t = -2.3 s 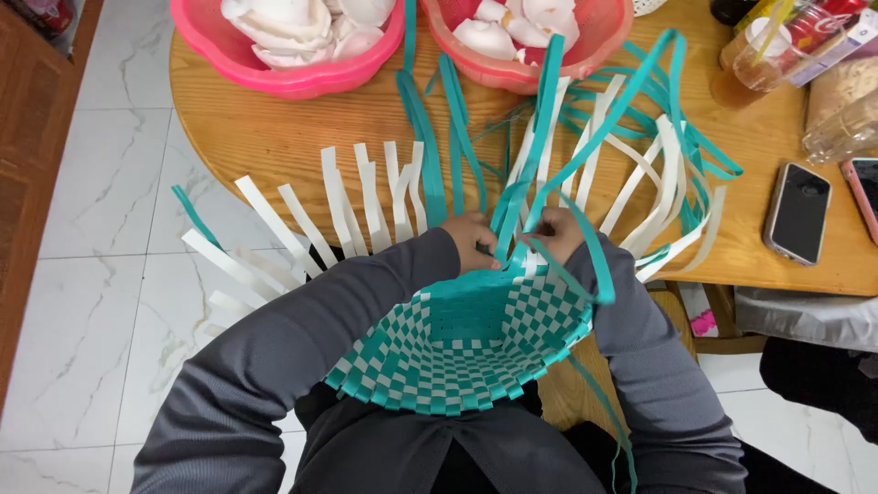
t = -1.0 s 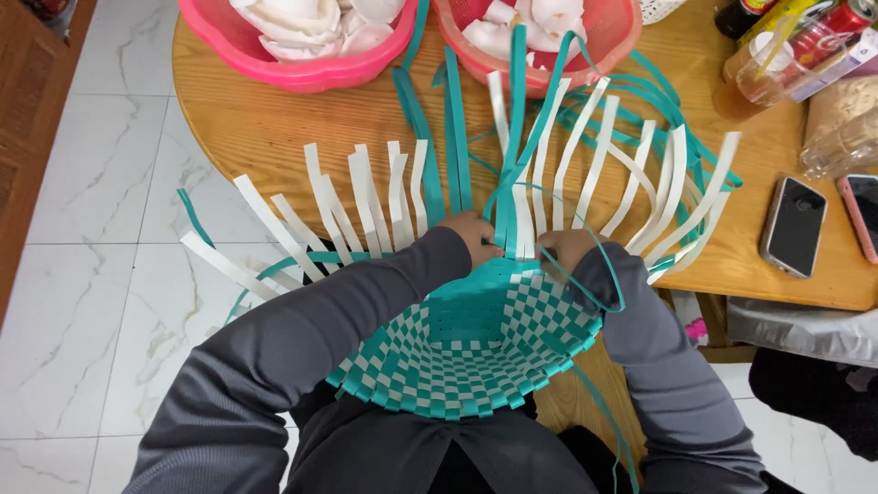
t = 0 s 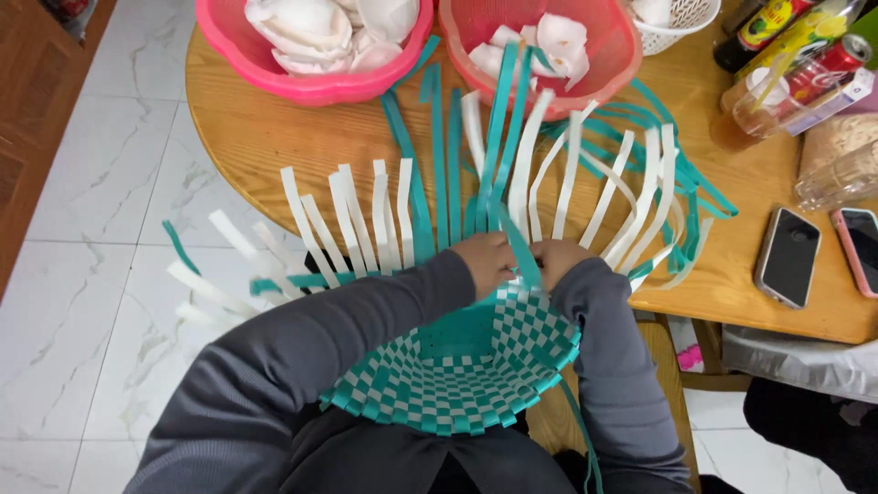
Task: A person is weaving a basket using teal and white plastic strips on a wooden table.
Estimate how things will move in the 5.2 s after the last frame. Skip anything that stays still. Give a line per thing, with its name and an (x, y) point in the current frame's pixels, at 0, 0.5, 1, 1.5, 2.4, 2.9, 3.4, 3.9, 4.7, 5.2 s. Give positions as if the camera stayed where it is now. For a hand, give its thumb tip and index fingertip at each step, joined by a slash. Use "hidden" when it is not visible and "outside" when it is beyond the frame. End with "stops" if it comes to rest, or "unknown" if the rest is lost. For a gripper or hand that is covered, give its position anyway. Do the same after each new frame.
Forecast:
long teal plastic weaving strip: (519, 247) (506, 165) (494, 172) (497, 177) (520, 157) (523, 153) (520, 157) (468, 272) (457, 266) (360, 267)
left hand: (519, 278)/(509, 268) (498, 291)/(497, 287) (498, 287)/(500, 286) (501, 279)/(494, 276) (502, 266)/(499, 263) (510, 261)/(491, 266) (508, 258)/(488, 268) (405, 246)/(381, 247) (339, 260)/(326, 257) (295, 271)/(286, 288)
right hand: (522, 273)/(524, 267) (510, 247)/(508, 238) (500, 252)/(517, 233) (513, 277)/(512, 276) (523, 259)/(516, 234) (520, 275)/(519, 275) (512, 275)/(525, 266) (511, 275)/(515, 269) (517, 274)/(523, 270) (517, 278)/(525, 274)

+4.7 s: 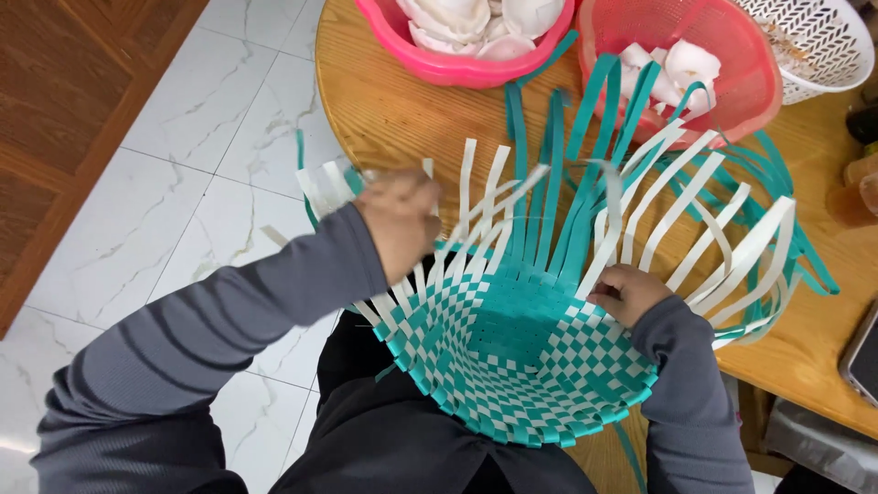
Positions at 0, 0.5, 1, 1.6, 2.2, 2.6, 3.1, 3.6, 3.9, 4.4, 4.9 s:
long teal plastic weaving strip: (528, 272) (442, 249) (469, 266) (478, 264) (456, 262) (404, 252) (413, 226) (412, 228) (417, 227) (412, 225) (407, 240)
left hand: (437, 238)/(426, 232) (389, 238)/(379, 252) (405, 286)/(388, 291) (439, 264)/(410, 275) (426, 249)/(418, 239) (396, 250)/(401, 225) (419, 271)/(419, 268) (421, 249)/(395, 233) (427, 245)/(416, 238) (426, 264)/(426, 264) (399, 246)/(389, 244)
right hand: (590, 295)/(595, 292) (587, 299)/(595, 297) (596, 296)/(595, 287) (621, 303)/(613, 304) (522, 290)/(503, 277) (411, 243)/(413, 225) (421, 241)/(431, 235) (427, 240)/(431, 239) (430, 235)/(433, 236) (426, 234)/(429, 235) (425, 245)/(432, 246)

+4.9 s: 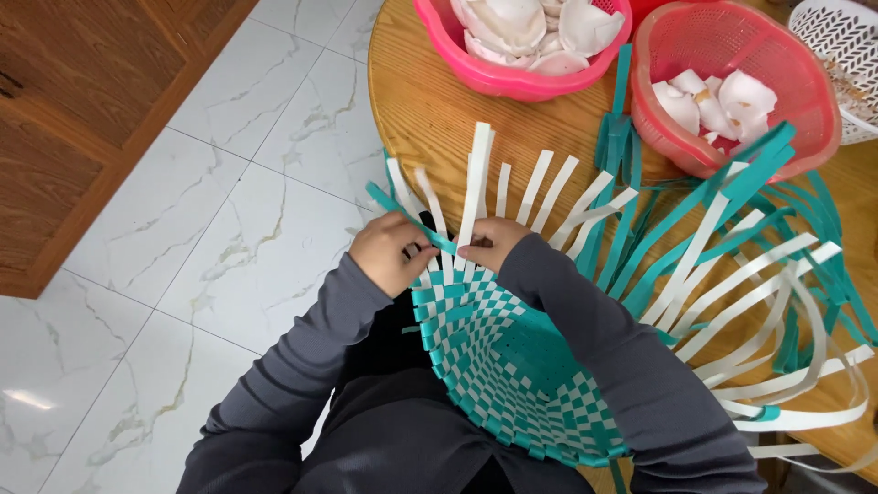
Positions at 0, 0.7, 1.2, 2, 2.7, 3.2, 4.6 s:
long teal plastic weaving strip: (442, 243) (429, 247) (433, 249) (437, 241) (433, 243) (423, 255) (425, 258)
left hand: (434, 247)/(424, 245) (411, 245)/(401, 230) (444, 231)/(447, 222) (436, 268)/(421, 271) (448, 271)/(448, 267) (417, 256)/(428, 236) (426, 287)/(432, 284)
right hand: (459, 249)/(464, 251) (450, 257)/(462, 257) (442, 258)/(459, 254) (449, 260)/(460, 255) (453, 247)/(457, 248) (444, 257)/(452, 252) (441, 257)/(454, 258)

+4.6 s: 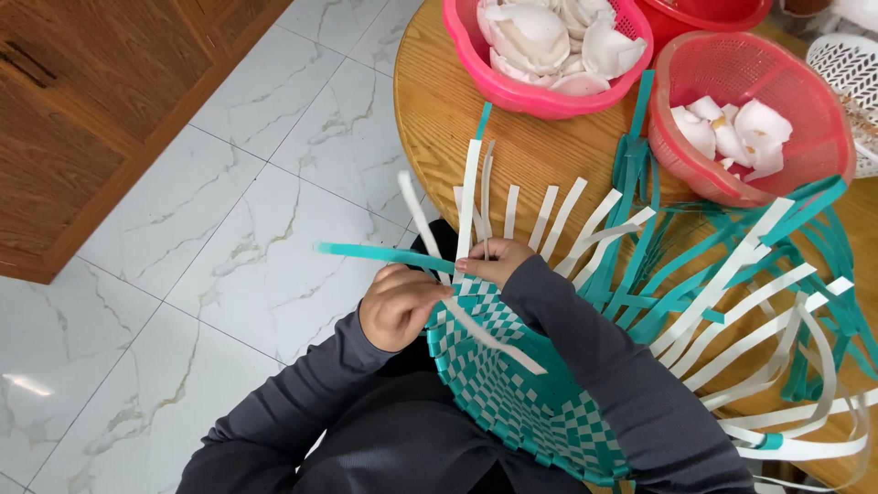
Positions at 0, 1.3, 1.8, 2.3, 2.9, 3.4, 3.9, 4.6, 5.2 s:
teal and white woven basket: (538, 375) (538, 367) (537, 368) (539, 366) (539, 363) (538, 360) (539, 360) (556, 368) (559, 369)
long teal plastic weaving strip: (439, 265) (454, 269) (450, 268) (452, 268) (468, 266) (473, 269) (473, 268) (543, 274) (631, 287)
left hand: (441, 293)/(448, 290) (444, 268)/(436, 261) (371, 260)/(380, 249) (400, 281)/(396, 216) (441, 254)/(431, 267) (436, 267)/(430, 266) (440, 274)/(433, 268) (500, 297)/(504, 267) (528, 297)/(533, 263)
right hand: (455, 265)/(467, 266) (474, 276)/(472, 261) (474, 274)/(475, 263) (478, 275)/(482, 264) (488, 266)/(476, 251) (476, 270)/(480, 256) (476, 274)/(492, 264) (580, 262)/(568, 222) (700, 312)/(704, 280)

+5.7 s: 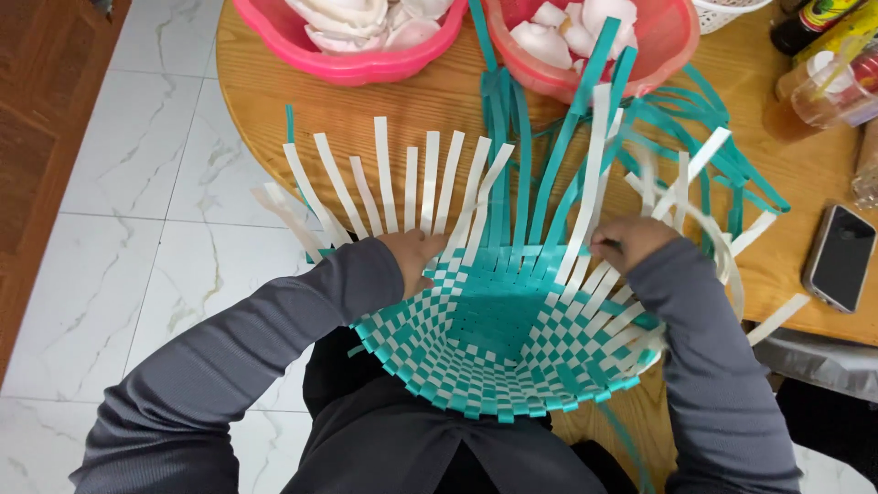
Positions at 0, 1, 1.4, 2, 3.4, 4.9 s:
teal and white woven basket: (494, 327) (493, 334) (497, 329) (515, 323) (479, 337) (482, 344)
long teal plastic weaving strip: (528, 252) (510, 269) (499, 261) (505, 258) (483, 271) (487, 273)
left hand: (436, 282)/(445, 245) (414, 255)/(426, 231) outside/(379, 430) outside/(293, 453) (330, 299)/(324, 271) (315, 260)/(324, 254)
right hand: (595, 247)/(592, 244) (578, 279)/(575, 269) (586, 276)/(576, 266) (595, 275)/(586, 262) (649, 254)/(637, 216) (355, 327)/(338, 313)

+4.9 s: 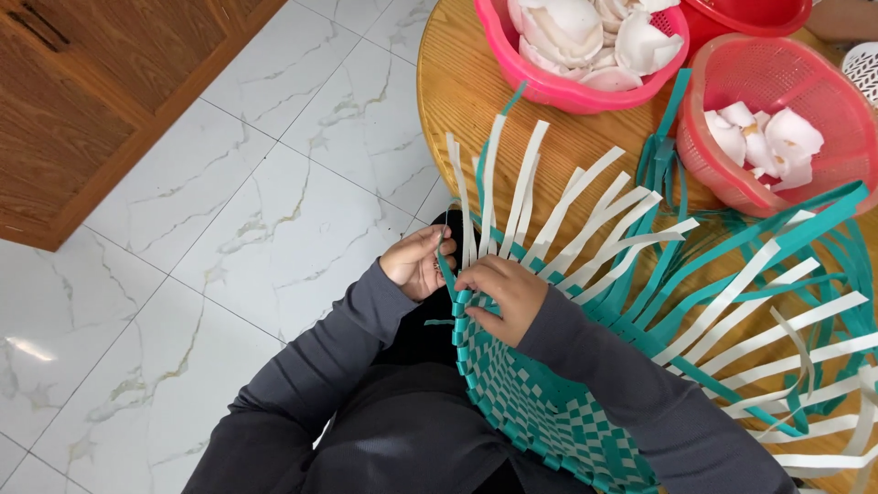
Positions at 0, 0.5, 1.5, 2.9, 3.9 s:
teal and white woven basket: (569, 377) (569, 377) (566, 380) (561, 367) (553, 365)
long teal plastic weaving strip: (604, 316) (604, 316) (613, 317) (524, 269) (594, 314)
left hand: (441, 233)/(449, 231) (448, 239)/(453, 239) (444, 286)/(460, 266) (473, 264)/(475, 240) (463, 268)/(456, 260)
right hand: (464, 307)/(458, 288) (465, 307)/(460, 286) (471, 304)/(466, 287) (557, 265)/(537, 236) (664, 349)/(668, 345)

